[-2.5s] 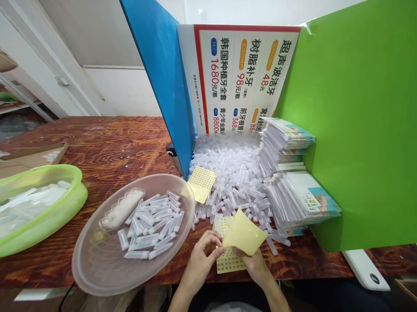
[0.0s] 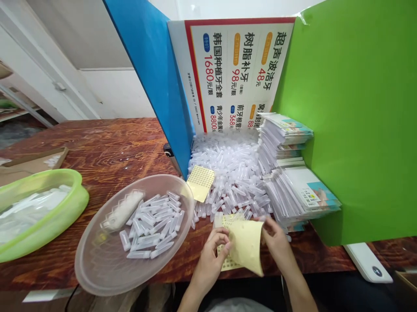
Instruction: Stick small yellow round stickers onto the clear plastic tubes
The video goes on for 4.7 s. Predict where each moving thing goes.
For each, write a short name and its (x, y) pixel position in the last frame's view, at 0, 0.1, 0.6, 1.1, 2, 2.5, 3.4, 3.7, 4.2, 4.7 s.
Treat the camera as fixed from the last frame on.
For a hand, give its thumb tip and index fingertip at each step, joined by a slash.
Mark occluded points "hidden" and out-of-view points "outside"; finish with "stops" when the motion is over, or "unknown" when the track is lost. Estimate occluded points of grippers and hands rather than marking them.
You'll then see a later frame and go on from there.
yellow sticker sheet, mostly peeled: (244, 244) (247, 235) (249, 229) (249, 229) (249, 229) (249, 229) (249, 229) (249, 229) (249, 229) (246, 233)
clear plastic tube: (265, 218) (273, 217) (238, 235) (233, 237) (233, 238) (235, 239) (234, 240) (230, 236) hidden hidden
left hand: (231, 243)/(229, 248) (233, 245)/(231, 249) (230, 239)/(229, 246) (229, 238)/(228, 248) (232, 240)/(231, 249) (231, 240)/(230, 248) (233, 240)/(234, 236) (226, 233)/(229, 231) (220, 243)/(219, 237) (233, 235)/(229, 230)
right hand: (256, 225)/(254, 224) (268, 216)/(266, 213) (243, 234)/(241, 232) (238, 237)/(235, 234) (238, 237)/(236, 235) (239, 239)/(235, 235) (238, 238)/(236, 236) (233, 233)/(231, 231) (212, 223)/(202, 217) (272, 239)/(268, 235)

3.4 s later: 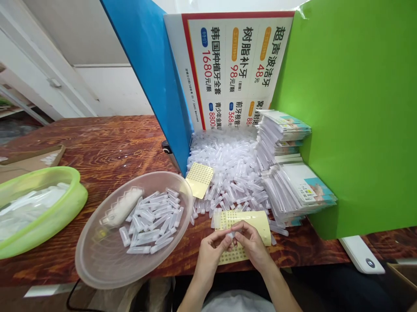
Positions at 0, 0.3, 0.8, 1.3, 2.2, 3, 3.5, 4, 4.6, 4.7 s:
yellow sticker sheet, mostly peeled: (247, 224) (247, 224) (247, 224) (244, 228) (238, 222) (241, 229) (243, 227) (241, 228) stops
left hand: (231, 235)/(233, 231) (224, 228)/(227, 227) (218, 238)/(218, 233) (231, 231)/(227, 226) (221, 237)/(215, 231) (222, 233)/(222, 230) (223, 233)/(222, 232) (221, 236)/(219, 237) (218, 235)/(217, 243) (217, 234)/(216, 243)
right hand: (236, 233)/(234, 231) (231, 228)/(230, 226) (210, 218)/(200, 213) (269, 234)/(266, 230) (235, 234)/(228, 220) (237, 239)/(230, 228) (237, 240)/(232, 226) (241, 248)/(238, 223) (235, 245)/(234, 227) (234, 241)/(234, 226)

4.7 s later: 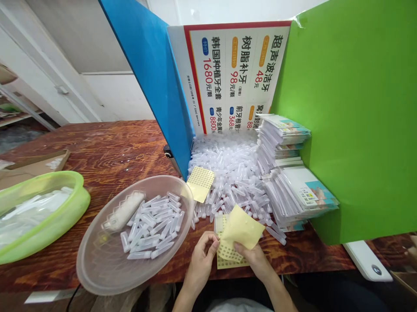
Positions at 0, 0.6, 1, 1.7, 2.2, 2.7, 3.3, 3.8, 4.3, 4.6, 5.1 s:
yellow sticker sheet, mostly peeled: (240, 232) (249, 222) (253, 221) (251, 222) (251, 222) (251, 222) (251, 222) (251, 222) (250, 227) (241, 222) (242, 231)
clear plastic tube: hidden (242, 257) (242, 257) (236, 248) (235, 240) (234, 241) (230, 242) (187, 207) hidden hidden hidden
left hand: (219, 239)/(218, 248) (229, 242)/(230, 249) (239, 257)/(241, 261) (223, 238)/(223, 245) (233, 238)/(232, 247) (231, 238)/(231, 245) (231, 240)/(230, 247) (226, 243)/(223, 250) (238, 228)/(232, 223) (225, 231)/(220, 224) (221, 240)/(217, 227)
right hand: (235, 246)/(236, 230) (246, 229)/(247, 222) (252, 220)/(260, 215) (238, 250)/(232, 245) (237, 243)/(231, 238) (236, 242)/(231, 237) (233, 243)/(227, 240) (189, 211)/(188, 209) (266, 240)/(264, 234) (260, 229)/(258, 220) (237, 239)/(232, 228)

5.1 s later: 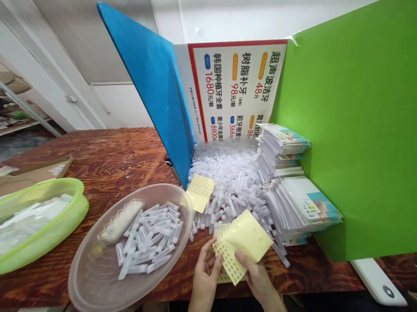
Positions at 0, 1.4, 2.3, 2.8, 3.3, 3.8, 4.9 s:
yellow sticker sheet, mostly peeled: (242, 245) (254, 243) (256, 248) (251, 244) (240, 241) (244, 240) (241, 245)
left hand: (221, 254)/(217, 239) (217, 307)/(221, 300) unknown
right hand: (237, 254)/(233, 241) (257, 262)/(251, 241) (254, 260)/(249, 239) (252, 256)/(248, 238) (242, 255)/(238, 236) (242, 256)/(239, 239) (241, 260)/(240, 244)

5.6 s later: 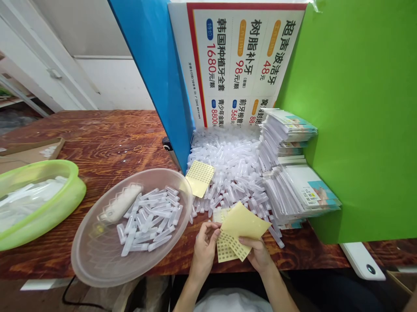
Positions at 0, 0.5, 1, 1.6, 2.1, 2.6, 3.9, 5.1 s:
yellow sticker sheet, mostly peeled: (242, 229) (241, 229) (235, 224) (239, 224) (239, 224) (239, 224) (239, 224) (238, 236)
clear plastic tube: hidden hidden hidden (259, 220) (232, 233) (232, 235) (234, 191) hidden
left hand: (220, 229)/(218, 230) (219, 228)/(220, 233) (218, 234)/(220, 236) (219, 227)/(221, 226) (230, 232)/(230, 239) (231, 232)/(231, 239) (221, 229)/(220, 236) (223, 238)/(219, 233)
right hand: (239, 239)/(237, 226) (239, 238)/(237, 225) (236, 224)/(234, 218) (257, 221)/(253, 218) (233, 236)/(225, 227) (234, 237)/(225, 229) (236, 206)/(232, 188) (236, 230)/(230, 228)

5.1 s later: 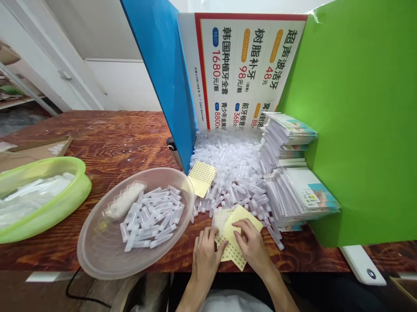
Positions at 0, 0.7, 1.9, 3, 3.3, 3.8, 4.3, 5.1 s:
yellow sticker sheet, mostly peeled: (238, 234) (237, 242) (240, 252) (241, 256) (240, 256) (238, 254) (238, 253) (238, 249)
left hand: (223, 238)/(219, 232) (218, 240)/(217, 236) (222, 234)/(224, 237) (221, 233)/(224, 238) (222, 234)/(223, 239) (223, 231)/(224, 236) (222, 230)/(224, 236) (226, 232)/(231, 233)
right hand: (236, 230)/(231, 228) (230, 228)/(223, 227) (229, 239)/(223, 237) (228, 230)/(226, 236) (227, 229)/(225, 236) (227, 228)/(224, 233) (227, 226)/(225, 229) (231, 232)/(225, 226)

